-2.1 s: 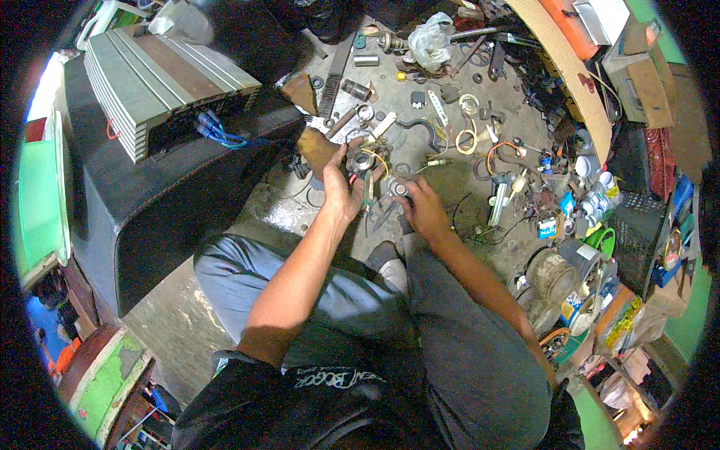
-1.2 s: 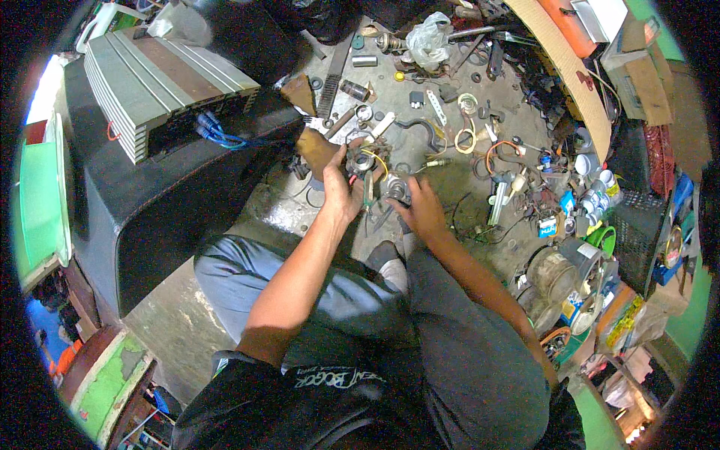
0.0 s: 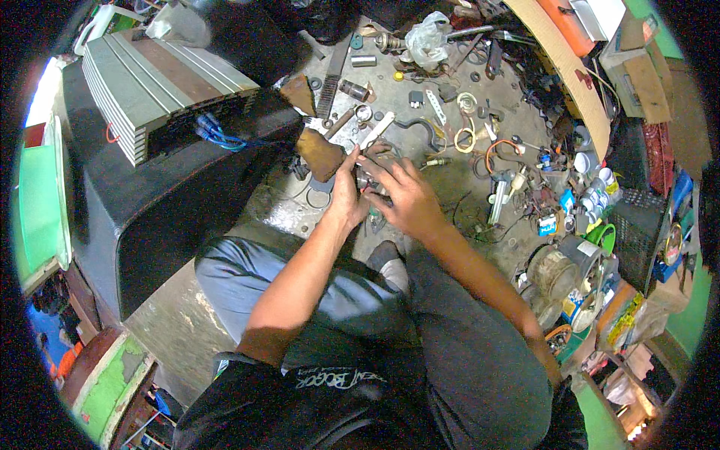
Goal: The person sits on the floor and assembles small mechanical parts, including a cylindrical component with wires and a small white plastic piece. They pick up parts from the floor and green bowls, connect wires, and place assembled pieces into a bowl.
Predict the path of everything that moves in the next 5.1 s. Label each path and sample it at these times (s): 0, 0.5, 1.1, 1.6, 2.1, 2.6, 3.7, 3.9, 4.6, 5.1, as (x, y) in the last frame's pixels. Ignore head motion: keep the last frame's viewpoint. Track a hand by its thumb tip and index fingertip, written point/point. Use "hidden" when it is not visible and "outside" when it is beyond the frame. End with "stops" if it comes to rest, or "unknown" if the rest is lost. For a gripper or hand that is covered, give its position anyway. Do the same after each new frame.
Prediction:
handful of small metal parts and wires: (364, 174) (378, 176) (379, 179) (379, 179) (380, 178) (381, 178) (383, 185) (381, 185) (335, 147) (334, 146)
metal cap with yellow label: (390, 187) (365, 191) (363, 193) (365, 194) (366, 193) (367, 194) (376, 202) (375, 203) (321, 170) (321, 168)
yellow wire with connector: (387, 171) (392, 178) (392, 182) (392, 184) (394, 184) (395, 182) hidden hidden (352, 148) (351, 147)
left hand: (355, 149)/(380, 148) (360, 153)/(381, 151) (361, 153)/(381, 154) (362, 156)/(382, 156) (362, 155)/(380, 155) (363, 154)/(382, 156) (376, 161)/(392, 163) (377, 163)/(392, 165) (306, 132)/(328, 124) (303, 131)/(323, 122)
right hand: (374, 192)/(369, 160) (456, 210)/(459, 190) (447, 222)/(451, 201) (445, 218)/(446, 202) (435, 217)/(438, 199) (433, 219)/(430, 205) (395, 194)/(391, 176) (399, 196)/(392, 178) (386, 152)/(390, 132) (388, 156)/(393, 150)

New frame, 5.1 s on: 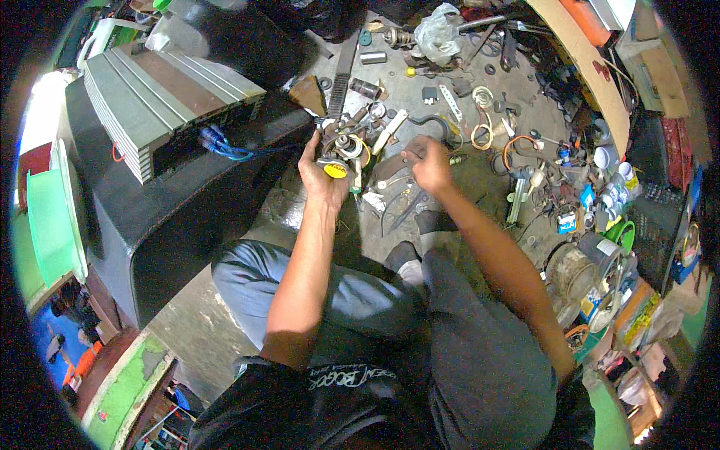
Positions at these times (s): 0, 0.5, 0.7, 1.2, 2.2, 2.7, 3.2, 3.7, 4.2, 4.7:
handful of small metal parts and wires: (348, 146) (347, 145) (357, 145) (430, 199) (552, 337) (565, 333) (548, 357) (540, 360) (541, 368) (552, 363)
metal cap with yellow label: (335, 170) (336, 169) (342, 167) (401, 218) (531, 337) (548, 335) (538, 355) (531, 357) (529, 368) (542, 364)
flat brown strip: (393, 165) (419, 145) (445, 141) (601, 243) (584, 414) (585, 385) (541, 402) hidden hidden hidden
yellow wire with connector: (366, 147) (367, 146) (377, 146) (459, 208) (551, 348) (560, 341) (546, 357) (536, 367) (536, 377) (544, 372)
green circuit strip with white buttons: (357, 173) (359, 172) (367, 174) hidden hidden hidden hidden hidden (519, 378) (526, 374)
left hand: (316, 133)/(336, 122) (317, 132)/(338, 120) (326, 133)/(347, 122) (392, 168)/(429, 156) (563, 320)/(575, 325) (579, 325)/(589, 320) (564, 345)/(566, 348) (555, 350)/(557, 353) (554, 358)/(557, 363) (568, 351)/(572, 356)
right hand: (405, 154)/(410, 147) (439, 142)/(436, 142) (467, 140)/(464, 136) (625, 264)/(622, 241) (595, 423)/(596, 412) (590, 396)/(594, 386) (542, 398)/(547, 394) (513, 367)/(518, 366) (554, 404)/(563, 397) (561, 392)/(567, 386)

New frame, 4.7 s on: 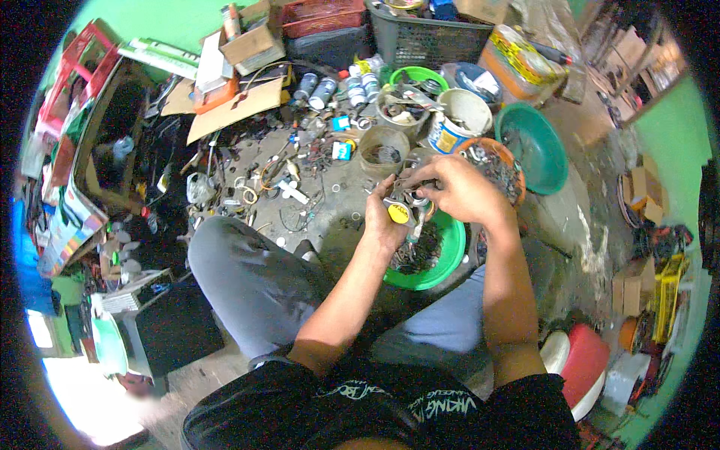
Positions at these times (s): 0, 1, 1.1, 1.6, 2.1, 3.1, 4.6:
handful of small metal parts and wires: (407, 199) (379, 186) (383, 188) (401, 194) (397, 192) stops
metal cap with yellow label: (397, 213) (447, 148) (474, 152) (475, 180) hidden hidden hidden
yellow wire with connector: (432, 211) (400, 188) (405, 190) (420, 197) (416, 194) (410, 194) hidden
green circuit strip with white buttons: (417, 236) (394, 215) (396, 217) (410, 221) (406, 220) stops
left hand: (389, 177)/(410, 171) (358, 175)/(377, 165) (363, 176)/(382, 166) (383, 178)/(402, 172) (380, 176)/(400, 168) (370, 175)/(390, 167) (373, 175)/(391, 169)
right hand: (422, 193)/(412, 183) (450, 149)/(450, 139) (477, 152)/(478, 141) (480, 182)/(483, 174) (462, 145)/(462, 141) (403, 156)/(405, 149) (408, 199)/(398, 178)

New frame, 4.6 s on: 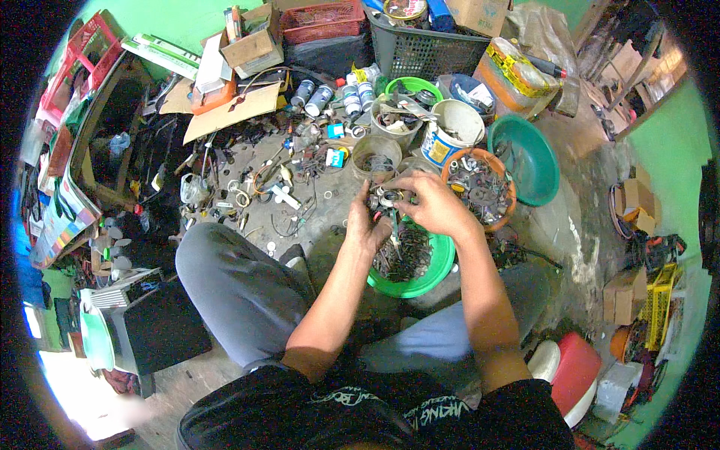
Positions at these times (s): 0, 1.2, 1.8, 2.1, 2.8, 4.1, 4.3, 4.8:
left hand: (365, 182)/(383, 176) (370, 186)/(390, 180) (374, 183)/(392, 176) (371, 183)/(391, 176) (368, 185)/(388, 178) (374, 182)/(393, 180) (376, 180)/(393, 180) (379, 185)/(395, 185)
right hand: (399, 205)/(390, 184) (433, 172)/(430, 157) (475, 181)/(478, 170) (427, 175)/(423, 164) (383, 205)/(383, 190) (477, 182)/(484, 180) (479, 166)/(484, 157) (406, 201)/(400, 184)

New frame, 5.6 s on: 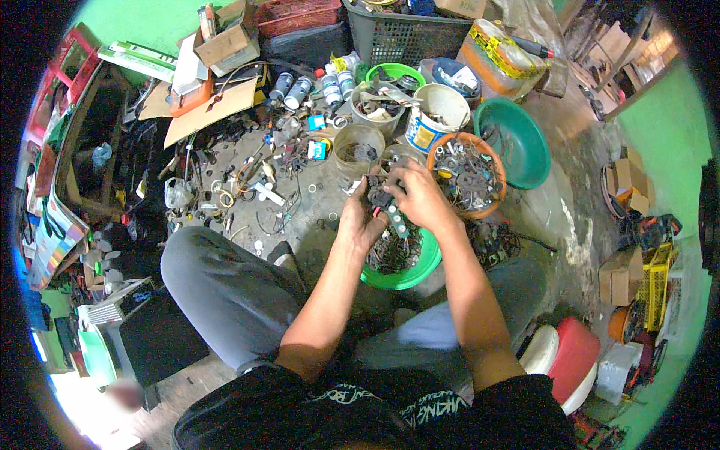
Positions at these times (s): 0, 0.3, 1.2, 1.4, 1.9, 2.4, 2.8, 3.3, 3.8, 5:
handful of small metal parts and wires: (378, 193) (380, 196) (383, 196) (382, 199) (386, 199) (393, 202) (386, 198) (389, 201) (388, 199) (384, 198)
yellow wire with connector: (398, 194) (399, 194) (402, 201) (402, 201) (403, 201) (478, 173) (477, 186) hidden hidden hidden
green circuit strip with white buttons: (397, 220) (395, 220) (395, 223) (396, 223) (396, 223) (421, 204) (414, 198) (459, 170) (465, 174) hidden
left hand: (364, 178)/(380, 169) (362, 179)/(377, 172) (370, 179)/(384, 168) (374, 178)/(384, 173) (376, 180)/(384, 174) (386, 183)/(395, 176) (379, 182)/(387, 174) (381, 182)/(387, 174) (378, 179)/(391, 170) (373, 179)/(390, 168)
right hand: (390, 187)/(394, 179) (440, 158)/(443, 155) (397, 188)/(390, 176) (387, 191)/(385, 173) (397, 173)/(400, 162) (488, 160)/(490, 158) (478, 158)/(487, 147) (464, 172)/(462, 165) (470, 163)/(478, 155) (413, 173)/(411, 159)

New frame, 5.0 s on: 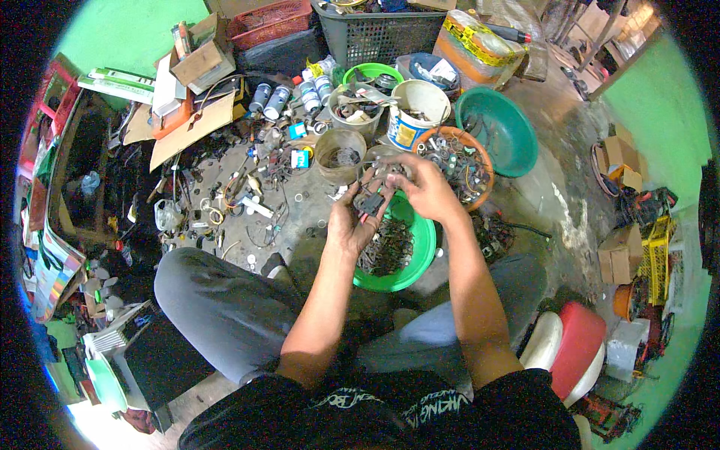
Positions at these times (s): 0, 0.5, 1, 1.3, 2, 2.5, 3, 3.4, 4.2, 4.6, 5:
handful of small metal parts and wires: (369, 201) (376, 204) (364, 195) (369, 195) (339, 199) (347, 195) (407, 144) (496, 140) hidden hidden hidden
left hand: (356, 184)/(372, 171) (363, 184)/(380, 173) (352, 176)/(367, 162) (356, 176)/(368, 166) (312, 193)/(329, 179) (311, 189)/(335, 172) (333, 182)/(353, 165) (364, 176)/(384, 164) (363, 172)/(380, 163) (335, 178)/(353, 164) (279, 191)/(280, 179)
right hand: (395, 174)/(391, 160) (478, 130)/(484, 120) (463, 139)/(471, 135) (459, 120)/(451, 113) (347, 192)/(333, 176) (340, 207)/(330, 186) (399, 150)/(394, 134) (486, 139)/(489, 132) (459, 144)/(454, 130) (455, 107)/(451, 88) (353, 121)/(333, 101)

